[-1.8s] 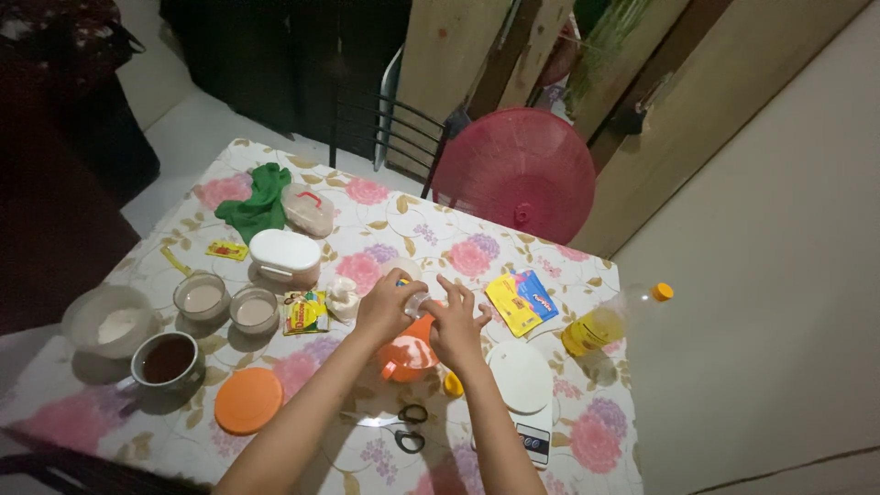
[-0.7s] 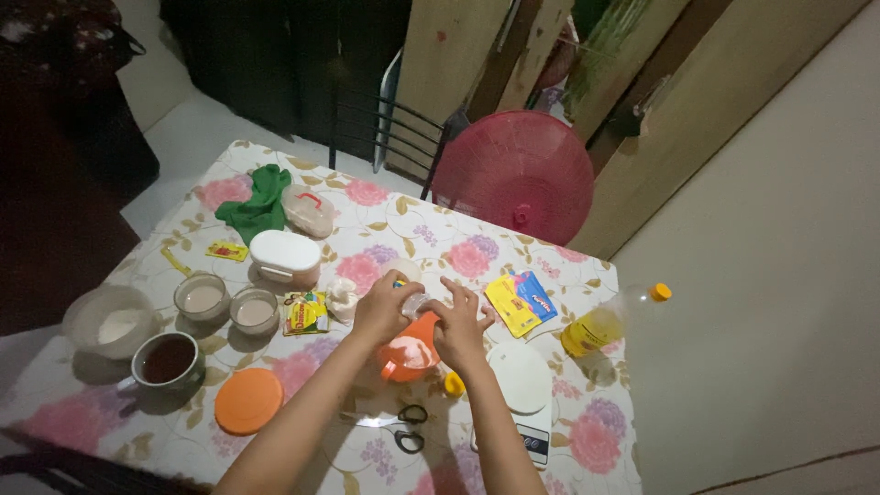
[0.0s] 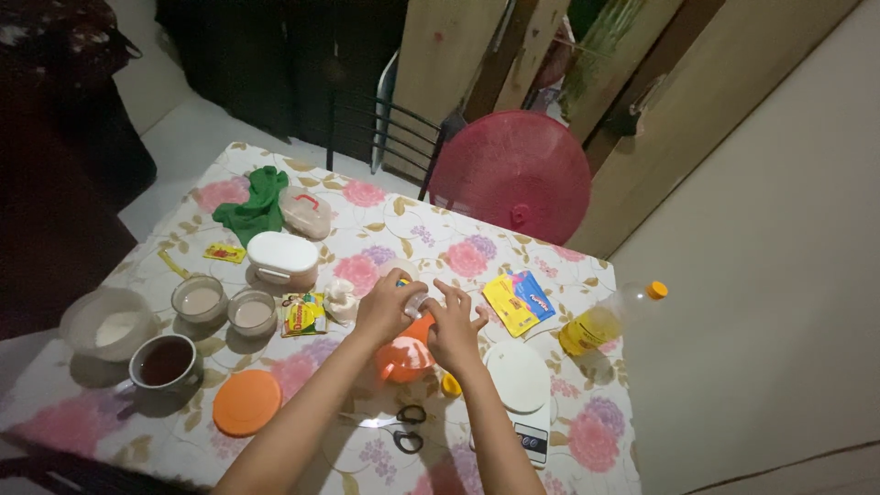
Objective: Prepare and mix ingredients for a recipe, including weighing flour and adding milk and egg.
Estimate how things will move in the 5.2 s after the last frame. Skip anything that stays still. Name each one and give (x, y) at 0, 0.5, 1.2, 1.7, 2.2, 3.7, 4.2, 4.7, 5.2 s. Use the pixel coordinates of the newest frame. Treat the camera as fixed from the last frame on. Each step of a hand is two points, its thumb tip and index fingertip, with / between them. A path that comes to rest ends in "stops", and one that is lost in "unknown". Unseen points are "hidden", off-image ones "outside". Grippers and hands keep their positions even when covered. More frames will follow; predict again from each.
small clear jar: (413, 298) (409, 301) (394, 299) (396, 301) (412, 306) (422, 337) (408, 333) (385, 320) (356, 321)
yellow jar cap: (450, 385) (450, 385) (450, 385) (450, 385) (444, 379) (430, 329) (413, 322) (385, 309) (356, 310)
left hand: (421, 312)/(424, 290) (415, 312)/(418, 288) (411, 314)/(393, 285) (410, 317)/(395, 288) (433, 320)/(424, 300) (433, 351)/(435, 313) (416, 350)/(416, 319) (392, 333)/(384, 308) (373, 336)/(360, 302)
right hand: (440, 332)/(423, 310) (442, 331)/(421, 315) (446, 354)/(444, 340) (462, 376)/(462, 352) (437, 395)/(439, 376) (427, 346)/(430, 315) (403, 328)/(429, 324) (379, 323)/(404, 300) (362, 318)/(380, 301)

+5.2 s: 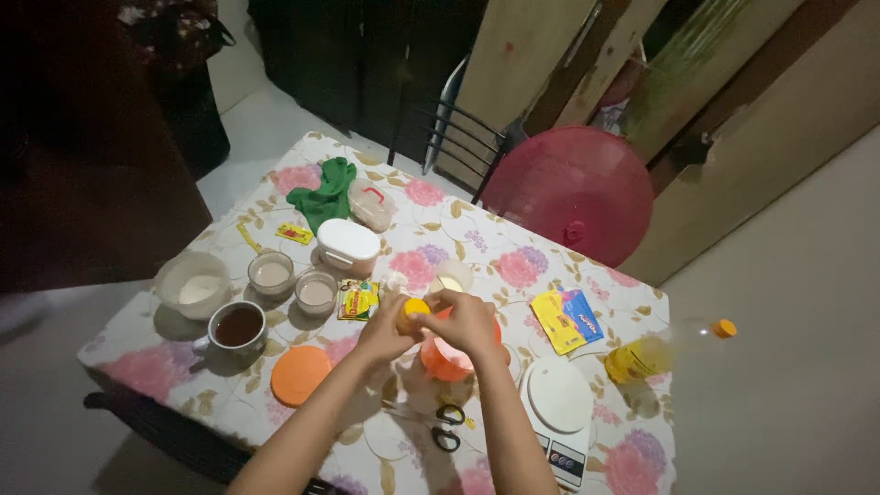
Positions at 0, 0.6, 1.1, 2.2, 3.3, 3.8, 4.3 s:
small clear jar: (407, 320) (390, 345) (387, 347) hidden hidden hidden hidden
yellow jar cap: (415, 311) (395, 335) (390, 336) hidden hidden (391, 327) (391, 327)
metal spoon: hidden (477, 300) (449, 287) hidden (459, 277) (468, 278) (465, 295)
left hand: (422, 338)/(412, 303) (402, 354)/(393, 326) (399, 354)/(390, 327) (442, 307)/(444, 320) (452, 295)/(447, 263) (449, 307)/(452, 262) (439, 312)/(451, 273)
right hand: (416, 319)/(434, 305) (475, 298)/(478, 299) (448, 287)/(453, 281) (454, 288)/(452, 290) (463, 275)/(463, 275) (476, 276)/(475, 275) (480, 295)/(479, 290)

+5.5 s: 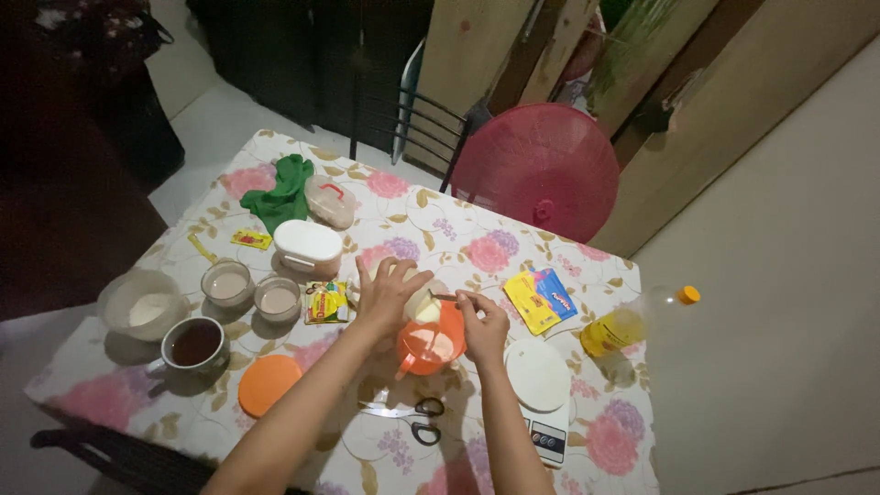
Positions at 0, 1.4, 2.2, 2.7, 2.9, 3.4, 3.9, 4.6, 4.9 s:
translucent plastic cup: (419, 298) (412, 290) (419, 281) (415, 282) (430, 288) (432, 295) (444, 286) (434, 277) (429, 270)
metal spoon: (445, 297) (447, 300) (460, 305) (456, 304) (447, 297) (446, 295) (454, 301) (466, 335) (461, 340)
left hand: (413, 320)/(430, 275) (418, 294)/(438, 278) (434, 292)/(450, 281) (426, 293)/(449, 274) (422, 293)/(438, 261) (431, 309)/(446, 268) (422, 295)/(461, 273) (432, 289)/(459, 279) (422, 282)/(451, 268)
right hand: (461, 297)/(460, 292) (461, 306)/(458, 297) (466, 311)/(461, 300) (472, 312)/(466, 303) (471, 306)/(468, 296) (450, 305)/(443, 293) (461, 320)/(455, 307) (485, 353)/(483, 344) (474, 354)/(471, 347)

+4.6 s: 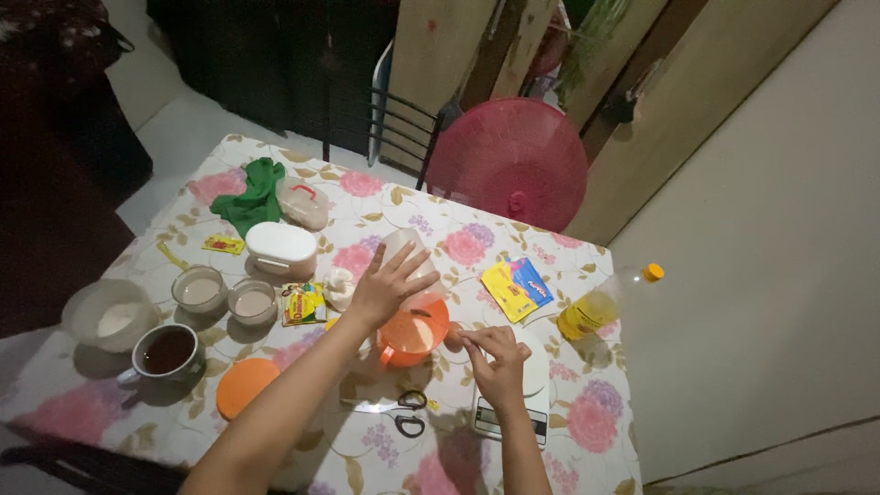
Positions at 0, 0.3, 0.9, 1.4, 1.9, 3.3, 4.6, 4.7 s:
translucent plastic cup: (411, 272) (406, 265) (404, 255) (404, 262) (403, 269) stops
metal spoon: (443, 325) (439, 331) (453, 254) (407, 269) stops
brown egg: (454, 337) (454, 337) (454, 337) (454, 337) (454, 337) (434, 283) (380, 303) (373, 302)
left hand: (410, 284)/(436, 273) (399, 278)/(427, 263) (404, 285)/(389, 234) (415, 292)/(395, 247) (411, 296)/(389, 253) (391, 277)/(394, 270) (371, 284)/(386, 303) (363, 284)/(379, 302)
right hand: (464, 342)/(462, 334) (454, 345)/(451, 338) (493, 256)/(485, 258) (410, 262)/(412, 262) (452, 261)/(458, 258) (423, 292)/(447, 264) (406, 426)/(407, 406) (406, 428)/(405, 408)

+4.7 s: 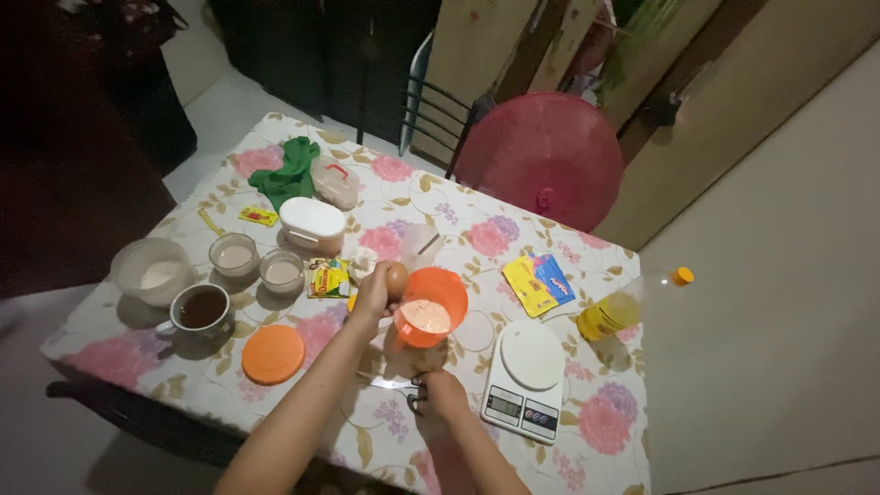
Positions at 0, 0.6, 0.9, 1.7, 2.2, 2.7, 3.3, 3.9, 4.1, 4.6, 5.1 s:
brown egg: (396, 279) (389, 276) (381, 264) (428, 282) (428, 292) (434, 290) (434, 292) (431, 292) (435, 291) (438, 288) (441, 286)
black-handled scissors: (404, 388) (406, 397) (475, 360) (458, 312) (451, 311) (455, 310) (451, 329) (454, 328) (474, 324) (477, 318) (473, 327)
left hand: (388, 262)/(401, 280) (379, 258)/(397, 279) (371, 247)/(388, 263) (423, 252)/(433, 284) (443, 274)/(438, 278) (443, 260)/(441, 284) (426, 269)/(435, 291) (426, 276)/(430, 293) (427, 273)/(434, 296) (437, 270)/(440, 285) (444, 268)/(443, 283)
right hand: (417, 405)/(418, 386) (425, 403)/(431, 388) (464, 384)/(464, 377) (459, 330)/(448, 342) (448, 329)/(459, 325) (445, 322)/(456, 305) (449, 342)/(453, 323) (449, 341)/(454, 322) (466, 339)/(475, 320) (465, 332)/(474, 313) (448, 346)/(466, 327)

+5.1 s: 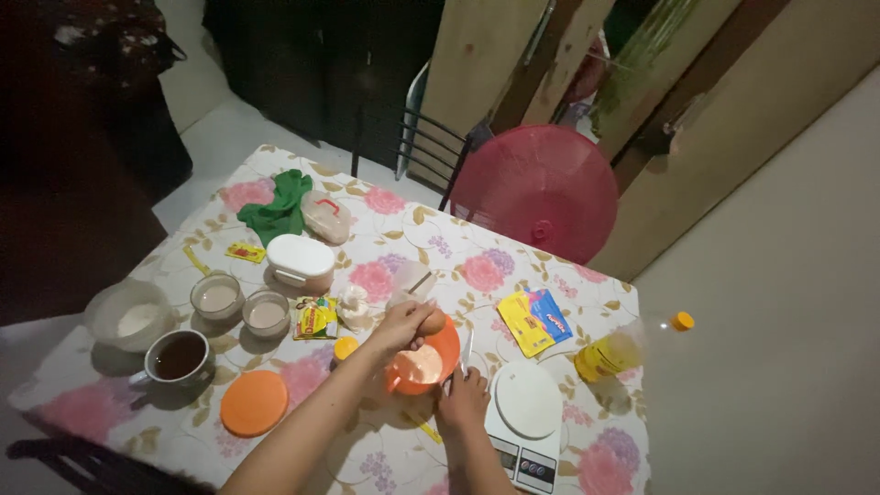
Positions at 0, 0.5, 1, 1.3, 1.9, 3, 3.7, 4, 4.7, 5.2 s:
brown egg: (430, 322) (440, 329) (430, 330) (429, 330) (433, 332) (431, 332) (429, 331) (428, 328) (432, 322) (426, 287)
black-handled scissors: (465, 363) (459, 382) stops
left hand: (433, 304)/(433, 319) (443, 309)/(433, 313) (435, 334)/(441, 319) (432, 334)/(440, 320) (434, 329)/(440, 320) (430, 328)/(437, 317) (428, 330)/(439, 316) (423, 327)/(433, 314) (415, 331)/(436, 310) (425, 302)/(419, 274)
right hand: (439, 383)/(458, 363) (451, 324)/(449, 316) (444, 326)/(440, 324) (442, 322)/(440, 326) (434, 323)/(438, 328) (434, 323)/(438, 324) (435, 324)/(436, 323) (439, 326)/(438, 321) (444, 329)/(443, 309) (444, 289)/(441, 287)

